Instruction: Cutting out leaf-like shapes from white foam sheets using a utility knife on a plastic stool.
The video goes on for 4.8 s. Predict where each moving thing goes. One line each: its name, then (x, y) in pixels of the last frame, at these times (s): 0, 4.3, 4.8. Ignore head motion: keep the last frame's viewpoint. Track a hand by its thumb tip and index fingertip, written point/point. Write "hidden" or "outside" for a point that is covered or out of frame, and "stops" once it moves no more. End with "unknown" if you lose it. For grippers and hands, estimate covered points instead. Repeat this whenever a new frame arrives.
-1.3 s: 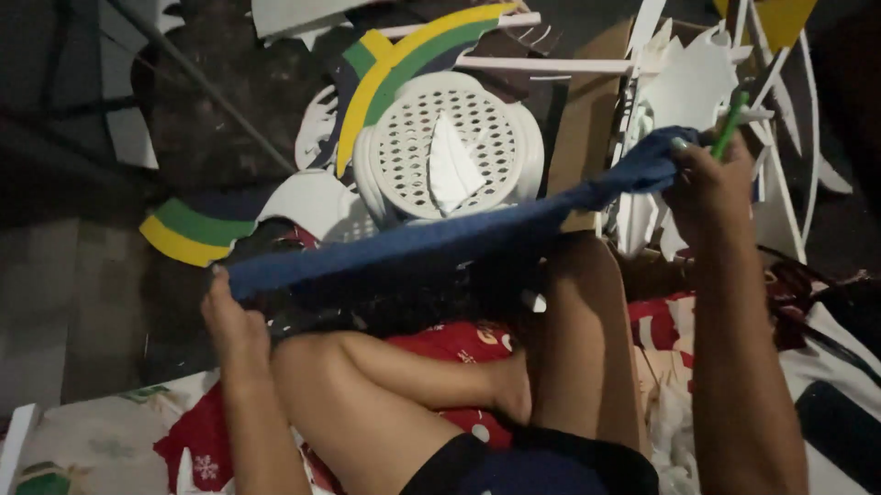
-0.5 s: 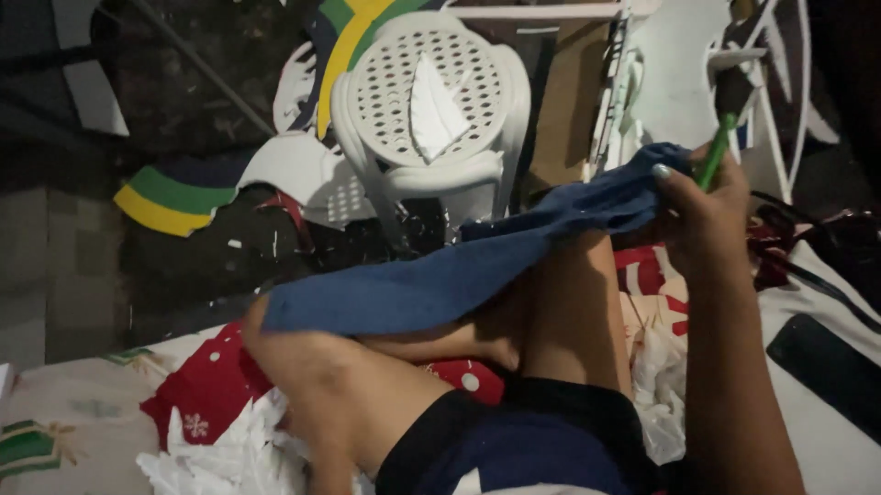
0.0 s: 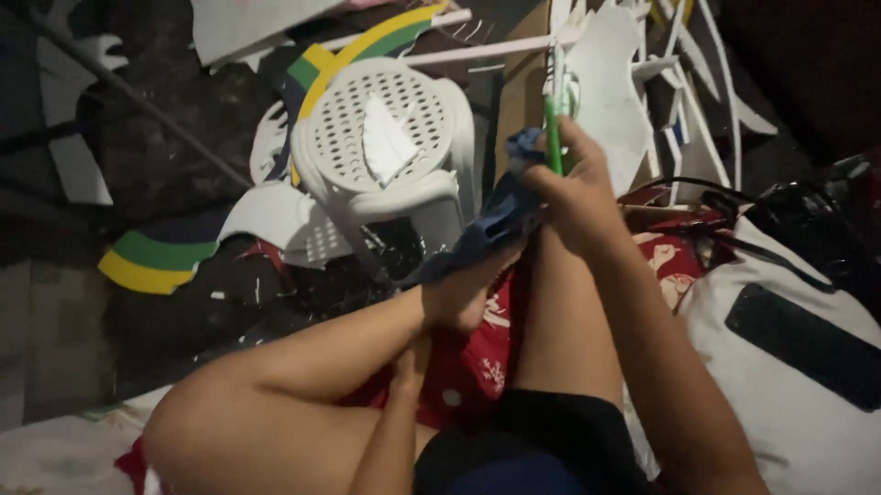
blue towel: (482, 234) (420, 313) (420, 313)
white foam leaf: (387, 142) (407, 165) (523, 182)
left hand: (510, 221)/(524, 216) (422, 183)/(382, 160) (523, 198)/(516, 174)

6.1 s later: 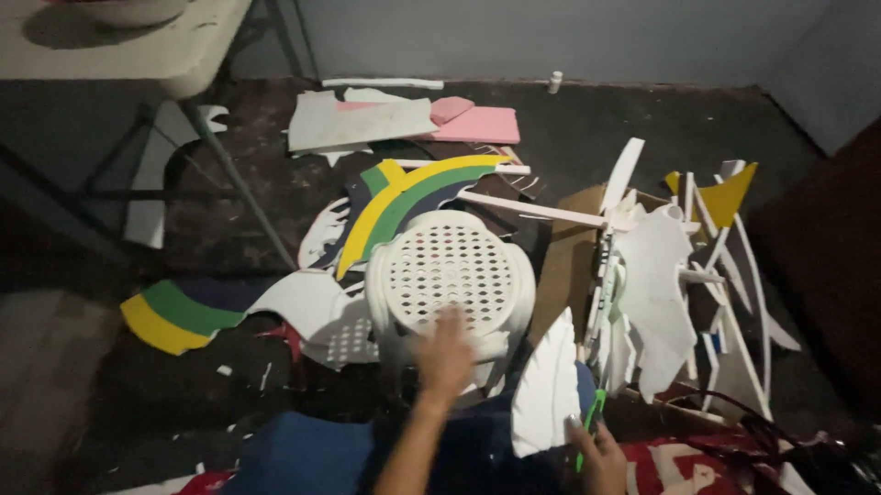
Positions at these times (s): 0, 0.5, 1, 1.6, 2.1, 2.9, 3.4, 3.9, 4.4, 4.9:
green utility knife: (593, 412) (581, 401) (574, 363) (566, 361) (514, 377) (527, 378) (514, 389) (515, 380) (518, 394) (512, 388)
white foam leaf: (546, 389) (534, 381) (530, 341) (472, 345) (454, 345) (439, 346) (435, 347) (440, 349) (438, 345) (432, 340)
white plastic stool: (450, 282) (466, 284) (454, 317) (464, 290) stops
left hand: (464, 343)/(459, 308) (434, 361)/(420, 349) (433, 415)/(399, 395) (483, 360)/(482, 357) (475, 361)/(474, 360) (464, 353)/(456, 340) (465, 357)/(459, 344) (472, 363)/(471, 355) (467, 358)/(467, 356) (463, 353)/(460, 345)
right hand: (576, 425)/(570, 426) (564, 417)/(561, 412) (557, 377)/(554, 378) (570, 384)/(555, 365) (535, 440)/(525, 373) (548, 438)/(542, 372) (538, 456)/(530, 394) (540, 444)/(530, 379) (540, 448)/(532, 398) (536, 447)/(529, 387)

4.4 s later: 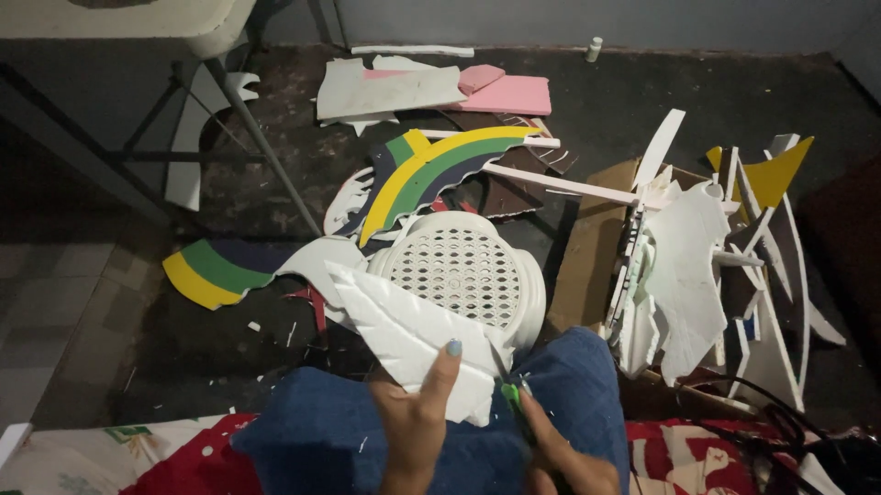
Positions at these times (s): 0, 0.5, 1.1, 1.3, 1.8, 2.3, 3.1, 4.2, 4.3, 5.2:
green utility knife: (511, 393) (502, 388) (508, 405) (548, 415) (499, 380) (493, 377) (491, 372) (509, 381) (526, 383) (498, 368)
white foam leaf: (421, 341) (413, 336) (412, 336) (396, 330) (397, 348) (393, 352) (396, 352) (395, 333) (395, 330) (416, 336)
left hand: (451, 357)/(453, 354) (445, 352)/(444, 343) (440, 348)/(443, 358) (424, 341)/(422, 320) (441, 361)/(437, 346) (444, 367)/(425, 339) (448, 370)/(426, 334) (434, 347)/(433, 337) (429, 346)/(431, 338) (439, 349)/(441, 342)
right hand: (529, 453)/(526, 398) (525, 452)/(521, 389) (536, 472)/(523, 405) (535, 465)/(523, 400) (522, 450)/(503, 388) (515, 438)/(505, 384) (519, 434)/(500, 378) (536, 457)/(520, 388) (545, 457)/(528, 391) (525, 453)/(513, 376)

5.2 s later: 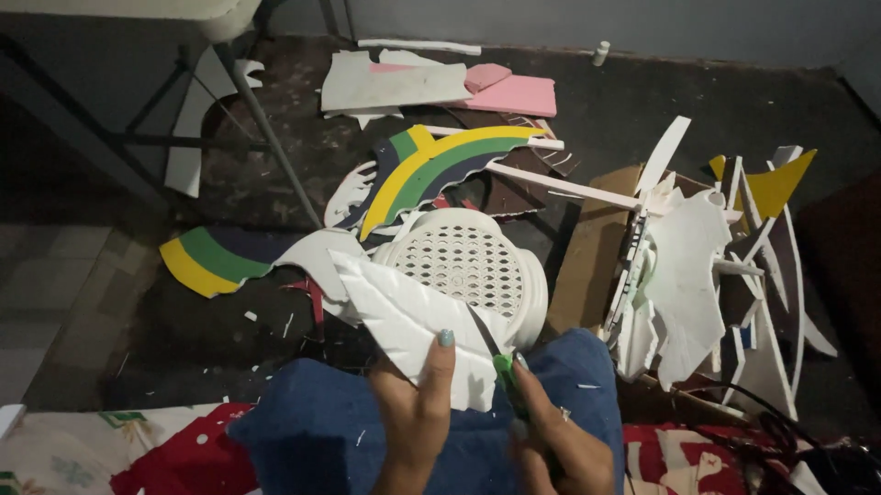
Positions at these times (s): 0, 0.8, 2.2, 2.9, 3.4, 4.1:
green utility knife: (502, 366) (491, 367) (499, 389) (496, 373) (479, 371) (475, 372)
white foam leaf: (423, 331) (430, 338) (422, 329) (429, 349) (426, 350) (418, 346)
left hand: (446, 346)/(447, 338) (453, 354)/(454, 338) (431, 338)/(438, 344) (450, 353)/(458, 342) (448, 360)/(417, 313) (440, 362)/(414, 341)
right hand: (528, 452)/(518, 374) (520, 456)/(504, 375) (534, 453)/(511, 394) (524, 436)/(511, 378) (509, 438)/(490, 384) (512, 443)/(488, 387)

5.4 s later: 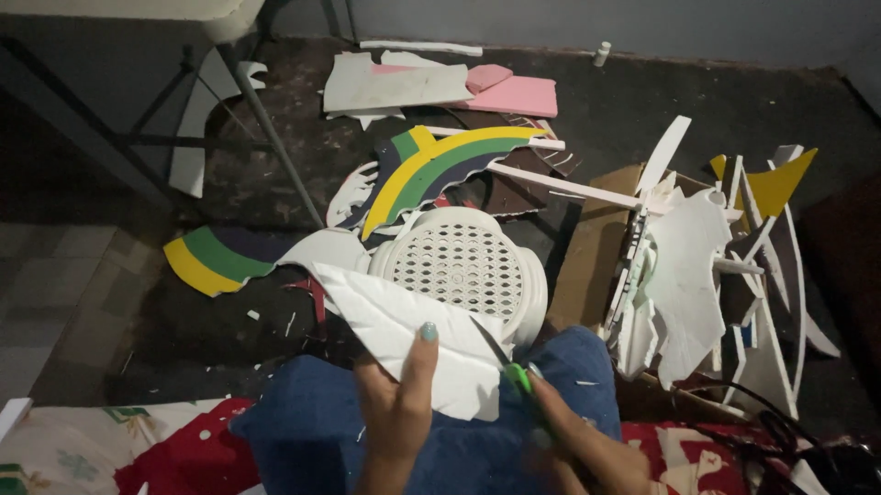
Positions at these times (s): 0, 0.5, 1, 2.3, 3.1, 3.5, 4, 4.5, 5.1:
green utility knife: (518, 375) (501, 389) (530, 386) (550, 347) (492, 371) (489, 376) (485, 377) (493, 398) (504, 383)
white foam leaf: (420, 338) (427, 342) (420, 332) (468, 348) (468, 354) (468, 357) (462, 354) (455, 359) (465, 365)
left hand: (427, 339)/(439, 357) (437, 344)/(449, 371) (432, 333)/(436, 336) (475, 353)/(480, 339) (439, 336)/(439, 340) (440, 339)/(442, 345) (431, 335)/(426, 325) (421, 329)/(421, 340) (433, 339)/(433, 342)
right hand: (553, 448)/(535, 384) (543, 465)/(521, 393) (558, 446)/(554, 390) (537, 381)/(532, 365) (512, 437)/(497, 383) (516, 441)/(497, 389) (519, 437)/(494, 389) (538, 454)/(507, 406) (539, 449)/(525, 385)

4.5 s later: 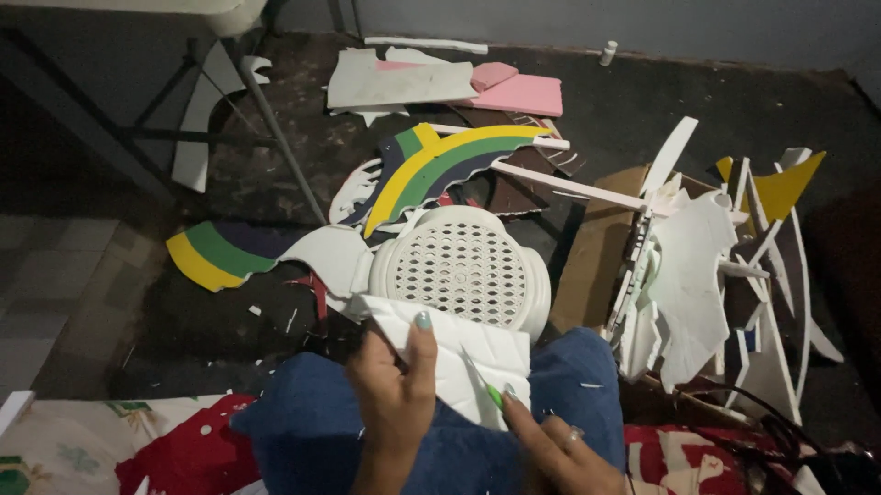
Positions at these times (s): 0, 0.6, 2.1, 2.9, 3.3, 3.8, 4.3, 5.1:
green utility knife: (494, 396) (505, 382) (568, 390) (490, 362) (473, 369) (467, 367) (474, 379) (482, 382)
left hand: (423, 327)/(423, 338) (435, 338)/(435, 340) (414, 318)/(415, 319) (436, 322)/(436, 355) (438, 324)/(438, 363) (437, 330)/(440, 368) (438, 337)/(438, 366) (427, 336)/(428, 377)
right hand: (539, 452)/(508, 404) (541, 448)/(526, 384) (595, 450)/(590, 393) (514, 441)/(498, 369) (500, 444)/(484, 378) (496, 435)/(476, 381) (508, 441)/(484, 395) (520, 453)/(497, 384)

